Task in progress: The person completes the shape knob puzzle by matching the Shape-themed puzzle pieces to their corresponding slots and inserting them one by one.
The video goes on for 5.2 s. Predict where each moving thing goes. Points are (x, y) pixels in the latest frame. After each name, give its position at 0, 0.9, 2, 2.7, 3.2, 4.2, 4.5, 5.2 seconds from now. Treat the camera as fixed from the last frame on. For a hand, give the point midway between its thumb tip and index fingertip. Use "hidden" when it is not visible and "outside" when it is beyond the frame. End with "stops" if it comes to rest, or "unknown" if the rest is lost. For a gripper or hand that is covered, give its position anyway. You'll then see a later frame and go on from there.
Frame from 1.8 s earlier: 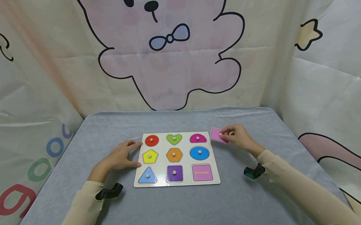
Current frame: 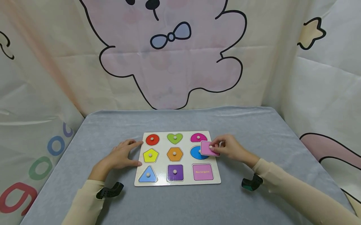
pink rectangle puzzle piece: (210, 149) (206, 160) (204, 171) stops
right hand: (213, 150) (209, 162) (205, 172) (205, 173) (204, 174) (204, 164) (202, 158) (199, 143)

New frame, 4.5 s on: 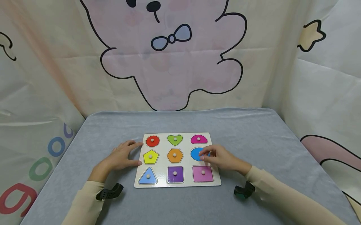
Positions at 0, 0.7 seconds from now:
right hand: (202, 159) (199, 144)

